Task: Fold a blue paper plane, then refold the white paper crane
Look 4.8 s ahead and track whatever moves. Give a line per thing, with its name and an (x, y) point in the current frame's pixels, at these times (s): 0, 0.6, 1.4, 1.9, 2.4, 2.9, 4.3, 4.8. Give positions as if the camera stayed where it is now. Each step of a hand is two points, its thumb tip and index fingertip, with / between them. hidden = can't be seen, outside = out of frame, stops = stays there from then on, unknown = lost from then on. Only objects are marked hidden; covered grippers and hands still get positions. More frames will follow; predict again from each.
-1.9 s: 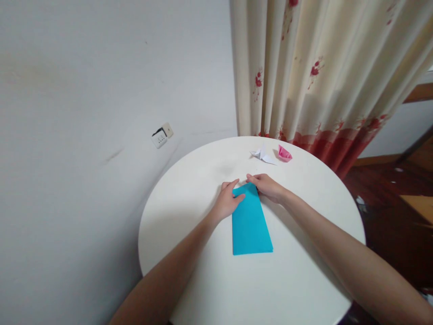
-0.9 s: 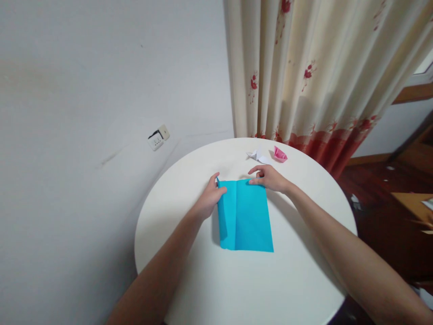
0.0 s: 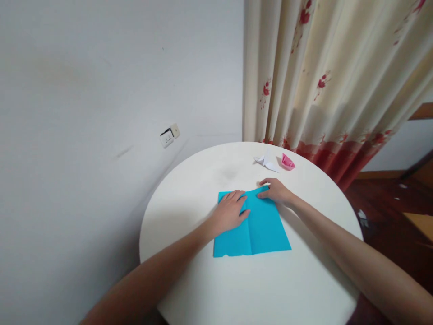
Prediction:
blue paper sheet: (250, 224) (248, 232) stops
right hand: (258, 197)/(258, 187) (257, 200)/(249, 196) (256, 217)/(243, 201) (256, 220)/(242, 205) (253, 223)/(242, 205) (252, 236)/(242, 207) stops

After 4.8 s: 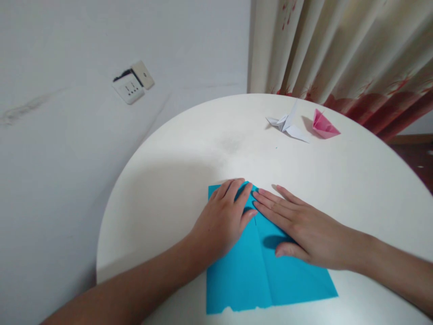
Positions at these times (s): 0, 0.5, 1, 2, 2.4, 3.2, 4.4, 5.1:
left hand: (254, 210)/(255, 188) (260, 217)/(255, 183) (256, 211)/(255, 184) (256, 210)/(253, 182) (256, 212)/(255, 185) (257, 215)/(258, 190) (257, 214)/(259, 190) (223, 200)/(210, 181)
right hand: (275, 260)/(253, 208) (275, 259)/(255, 206) (275, 258)/(255, 208) (276, 258)/(255, 205) (276, 261)/(255, 206) (276, 222)/(266, 178) (301, 221)/(293, 184) (260, 222)/(252, 201)

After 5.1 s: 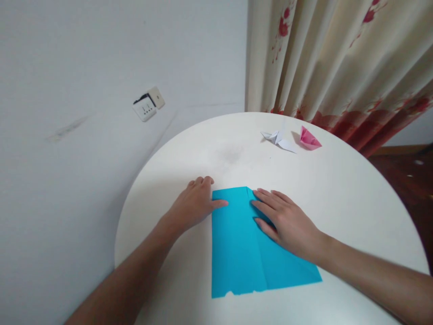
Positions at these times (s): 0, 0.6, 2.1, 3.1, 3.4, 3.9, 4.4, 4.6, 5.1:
left hand: (225, 202)/(214, 187) (223, 194)/(223, 191) (252, 214)/(257, 205) stops
right hand: (257, 219)/(250, 203) (258, 217)/(251, 202) (263, 213)/(254, 201) (264, 215)/(253, 204) stops

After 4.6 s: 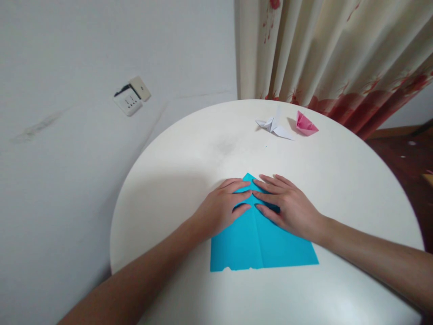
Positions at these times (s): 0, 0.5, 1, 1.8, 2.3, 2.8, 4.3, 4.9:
left hand: (250, 207)/(254, 195) (250, 207)/(254, 195) (251, 208)/(257, 205) stops
right hand: (259, 207)/(250, 195) (259, 206)/(250, 195) (260, 206)/(250, 184) (259, 207)/(250, 195) (259, 207)/(250, 195) (260, 191)/(247, 178) (257, 180)/(247, 168) (257, 196)/(247, 169)

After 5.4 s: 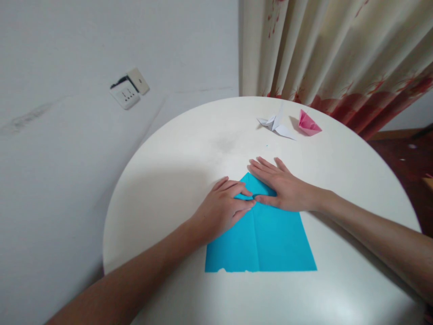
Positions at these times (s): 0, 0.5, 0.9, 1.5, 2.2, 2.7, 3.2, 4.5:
left hand: (249, 209)/(255, 208) (250, 209)/(255, 210) (250, 210)/(256, 209) (249, 210)/(254, 211) (251, 209)/(257, 210) (254, 210)/(256, 210) (253, 210)/(256, 208) (247, 216)/(251, 220)
right hand: (256, 201)/(248, 167) (256, 201)/(247, 167) (257, 200)/(247, 166) (268, 216)/(261, 222) (266, 184)/(253, 176) (264, 196)/(253, 179) (320, 243)/(301, 216) (263, 214)/(254, 210)

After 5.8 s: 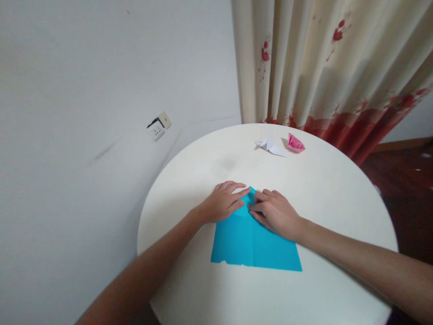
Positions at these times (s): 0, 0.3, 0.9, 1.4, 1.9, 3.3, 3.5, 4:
left hand: (245, 202)/(252, 190) (244, 198)/(252, 189) (235, 213)/(246, 200) (218, 221)/(229, 204) (244, 220)/(252, 218) (244, 220)/(252, 218) (241, 196)/(249, 186) (245, 200)/(253, 189)

